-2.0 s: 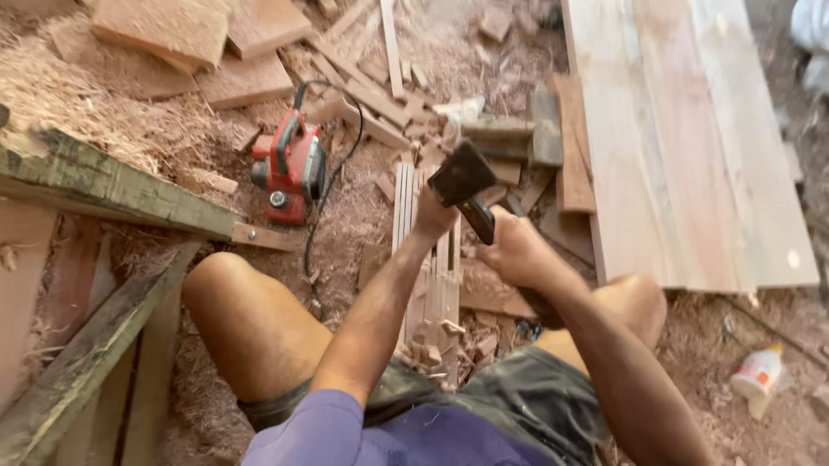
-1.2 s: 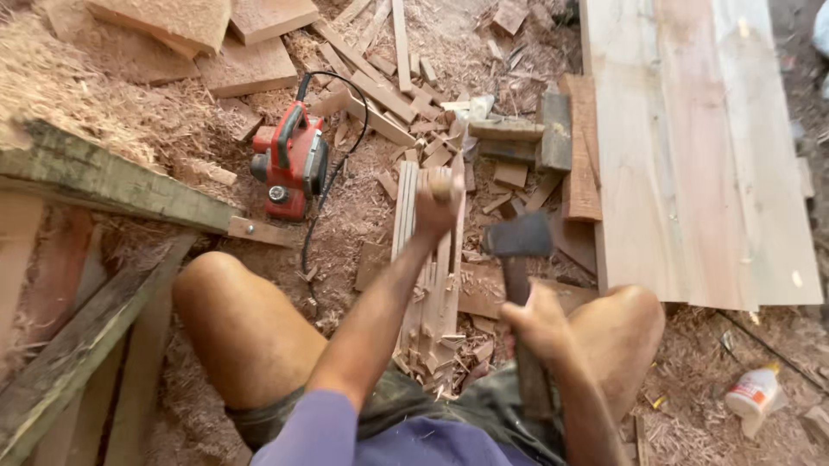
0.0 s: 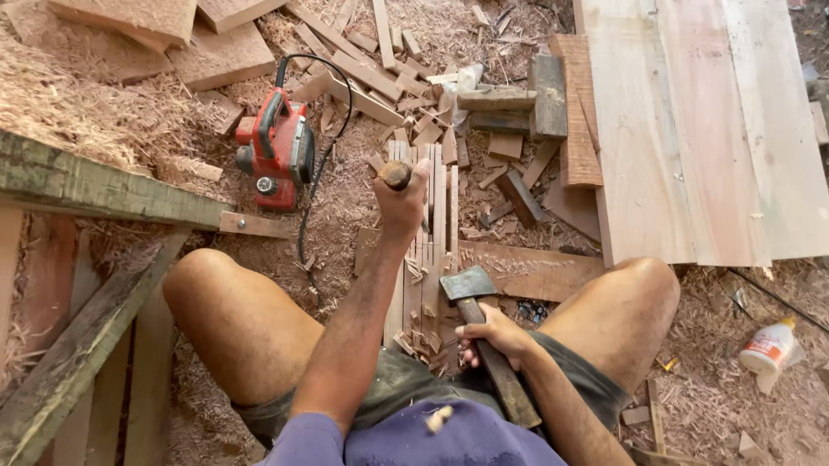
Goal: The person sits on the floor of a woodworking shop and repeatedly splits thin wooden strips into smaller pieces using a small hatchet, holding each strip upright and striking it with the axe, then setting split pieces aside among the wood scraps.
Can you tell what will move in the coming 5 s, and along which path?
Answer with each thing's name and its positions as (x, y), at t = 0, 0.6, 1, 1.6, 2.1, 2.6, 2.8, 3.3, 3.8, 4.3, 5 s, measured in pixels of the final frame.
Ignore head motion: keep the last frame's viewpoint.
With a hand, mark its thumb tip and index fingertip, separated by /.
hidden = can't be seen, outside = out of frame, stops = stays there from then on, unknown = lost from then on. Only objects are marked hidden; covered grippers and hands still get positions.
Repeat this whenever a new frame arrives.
hatchet with dark wooden handle: (477, 320) (561, 253) (474, 253) (471, 252) (579, 247) (487, 318) (481, 322) (478, 321) (482, 319) (721, 243) (513, 211)
wooden-handled chisel: (398, 179) (446, 220) (445, 219) (444, 219) (444, 218) (444, 206) (430, 294) (411, 197) (427, 160) (451, 206) (439, 204)
left hand: (425, 166)/(424, 179) (470, 203)/(459, 221) (470, 215)/(463, 219) (474, 214)/(469, 221) (467, 214)/(456, 229) (466, 202)/(456, 216) (457, 299)/(435, 294) (432, 181)/(428, 204) (452, 152)/(442, 175) (468, 191)/(461, 206) (462, 192)/(457, 203)
right hand: (461, 333)/(467, 321) (527, 276)/(543, 262) (467, 281)/(474, 242) (473, 276)/(479, 243) (534, 264)/(552, 216) (474, 340)/(477, 328) (472, 347)/(474, 337) (466, 341)/(466, 325) (468, 332)/(473, 324) (601, 237)/(624, 220) (505, 216)/(526, 190)

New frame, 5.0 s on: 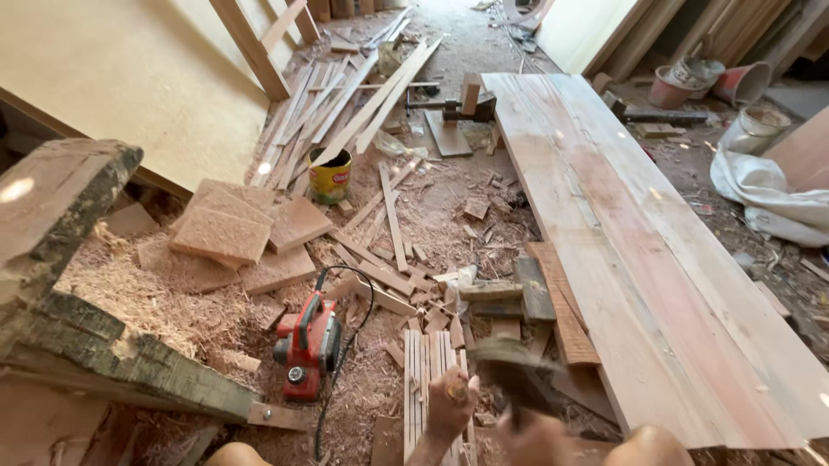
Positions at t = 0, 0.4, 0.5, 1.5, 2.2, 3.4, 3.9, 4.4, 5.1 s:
hatchet with dark wooden handle: (521, 395) (537, 374) (553, 355) outside outside (565, 384) (558, 391) (504, 423) (521, 448)
wooden-handled chisel: (456, 392) (444, 318) (448, 332) (447, 347) (428, 376) (460, 398) (462, 393) (458, 387) (452, 380)
left hand: (476, 379)/(472, 390) (459, 316)/(457, 330) (461, 322)/(459, 337) (454, 334)/(456, 345) (448, 358)/(448, 376) (487, 387)/(472, 406) (488, 388)/(474, 403) (490, 396)/(488, 402) (470, 357)/(468, 360)
right hand: (515, 400)/(528, 376) (524, 408)/(532, 399) (525, 384)/(532, 375) outside outside (556, 428)/(566, 411) (555, 430)/(570, 402) (499, 449)/(512, 419) outside

